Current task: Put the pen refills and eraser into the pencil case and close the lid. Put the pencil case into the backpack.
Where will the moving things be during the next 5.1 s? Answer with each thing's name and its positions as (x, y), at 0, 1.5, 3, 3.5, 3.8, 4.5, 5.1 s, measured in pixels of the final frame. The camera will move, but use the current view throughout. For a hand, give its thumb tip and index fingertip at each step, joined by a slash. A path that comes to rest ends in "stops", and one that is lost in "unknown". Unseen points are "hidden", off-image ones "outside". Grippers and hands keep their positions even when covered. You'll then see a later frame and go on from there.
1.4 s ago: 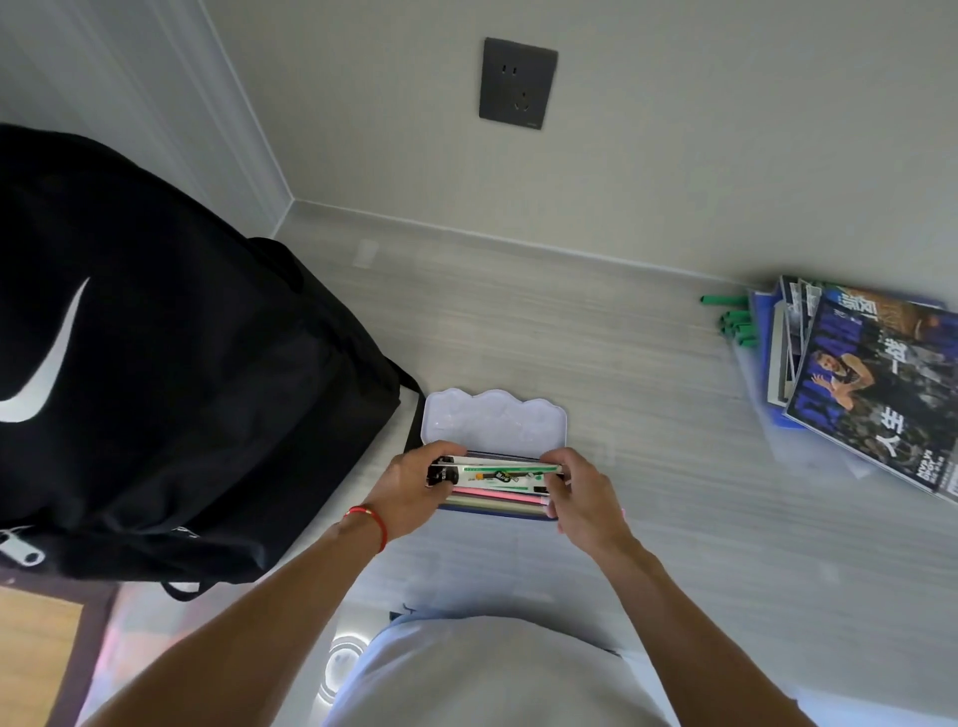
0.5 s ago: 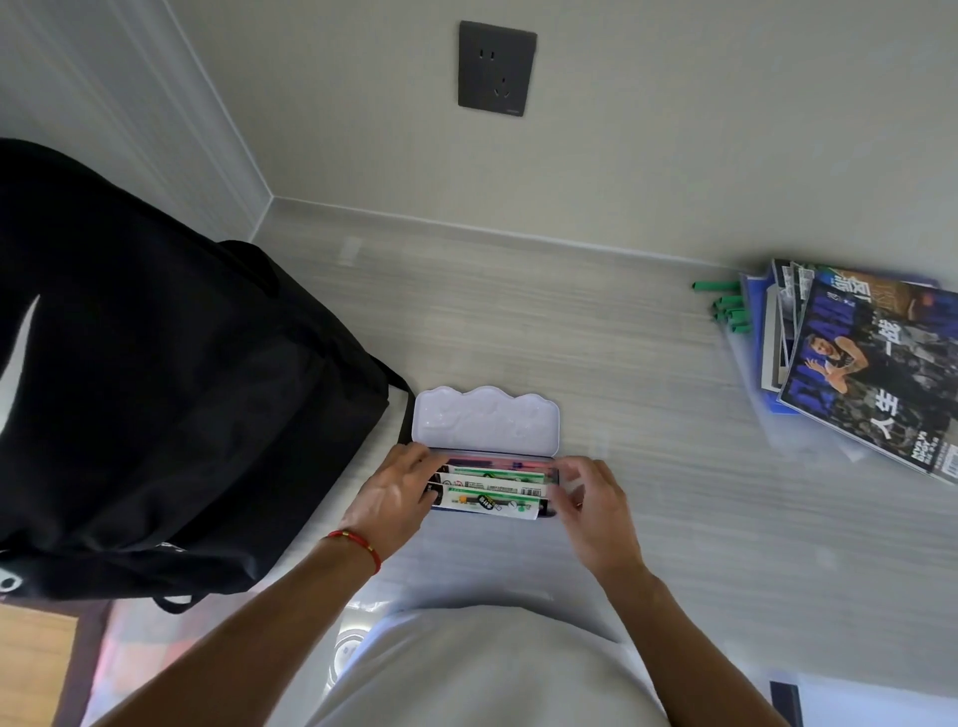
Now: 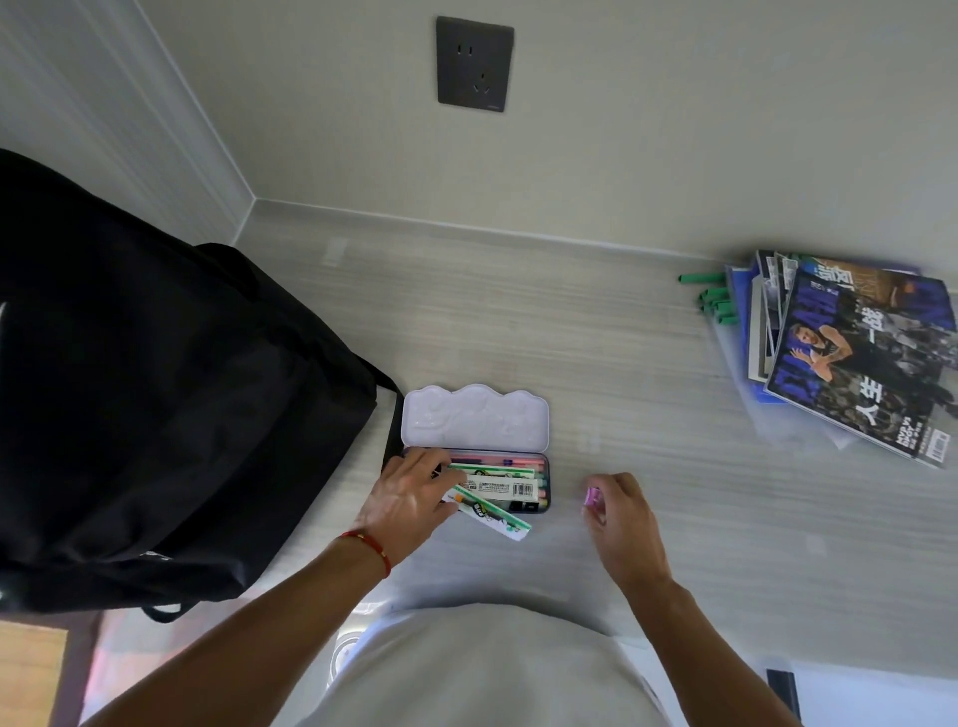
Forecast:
blue cartoon tin pencil case: (477, 456) (474, 454) (499, 462) (500, 463) (502, 464) (535, 447) (535, 447)
white and green pen refill packs: (486, 499) (469, 477) hidden hidden hidden hidden hidden
small pink eraser: (593, 496) (539, 467) hidden hidden hidden hidden hidden
black Nike backpack: (138, 402) (138, 402) (138, 402) (138, 402) (138, 402) (138, 402) (32, 412)
left hand: (449, 505)/(457, 480) (398, 436)/(399, 399) (445, 462)/(437, 455) (448, 469)/(434, 458) (449, 467)/(434, 458) (311, 494)/(323, 447) outside
right hand: (594, 511)/(590, 492) (553, 452)/(563, 404) (532, 487)/(563, 437) (533, 486)/(562, 432) (536, 487)/(572, 423) (454, 451)/(444, 418) outside

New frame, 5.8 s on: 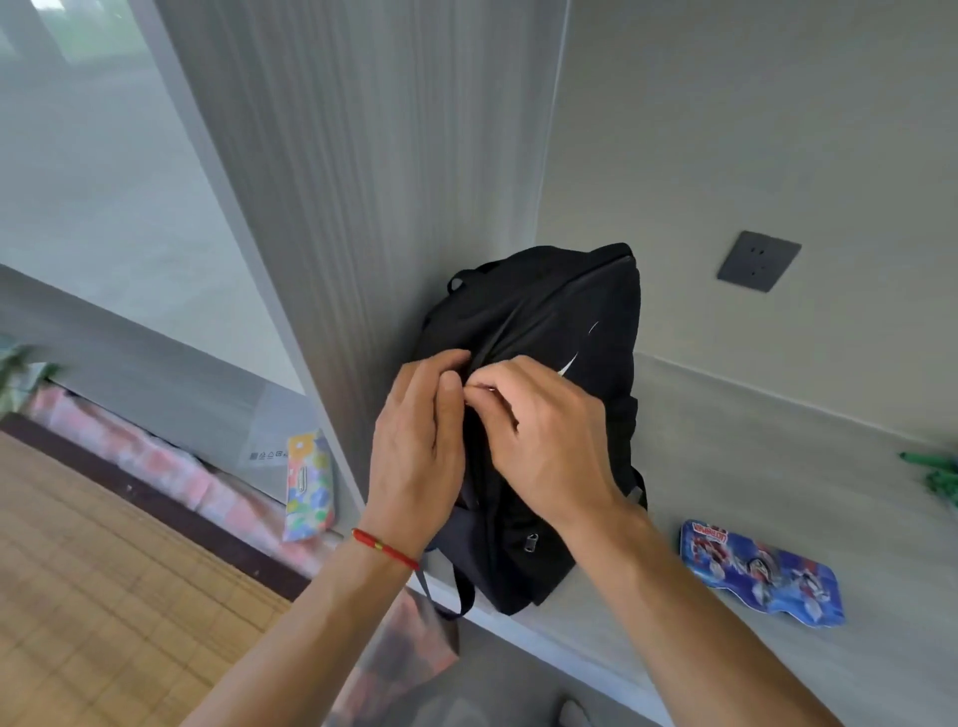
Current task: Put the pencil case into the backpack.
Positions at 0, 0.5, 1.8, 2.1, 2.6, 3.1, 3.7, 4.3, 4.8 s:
blue cartoon tin pencil case: (762, 573) (762, 573) (762, 573) (762, 573) (762, 573) (762, 573) (762, 573) (729, 560) (714, 472)
black Nike backpack: (531, 405) (537, 433) (529, 441) (511, 445) (515, 438) (513, 440) (486, 436) (472, 429) (480, 436)
left hand: (446, 373)/(463, 353) (489, 393)/(483, 391) (561, 301)/(572, 290) (543, 305)/(561, 292) (491, 292)/(509, 287) (455, 316)/(509, 276) (567, 443)/(526, 408) (558, 476)/(528, 431) (559, 475)/(522, 437)
right hand: (478, 375)/(476, 387) (645, 259)/(636, 271) (625, 315)/(630, 269) (584, 354)/(575, 316) (642, 589)/(613, 559) (536, 511)/(525, 477) (698, 522)/(692, 495) (715, 578)/(716, 511) (714, 450)/(698, 443)

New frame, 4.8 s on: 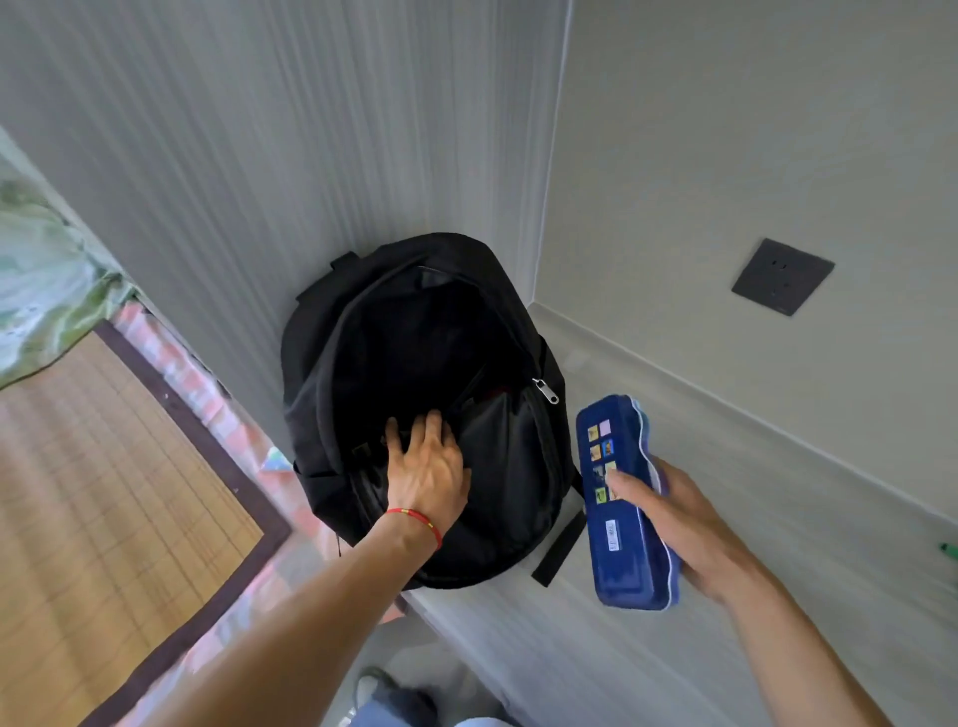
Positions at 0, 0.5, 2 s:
blue cartoon tin pencil case: (626, 502) (444, 374) hidden
left hand: (469, 466)/(443, 421) (466, 464)/(446, 423) (409, 426)/(436, 409)
right hand: (606, 477)/(599, 466) (438, 389)/(412, 361) (447, 422)/(425, 402)

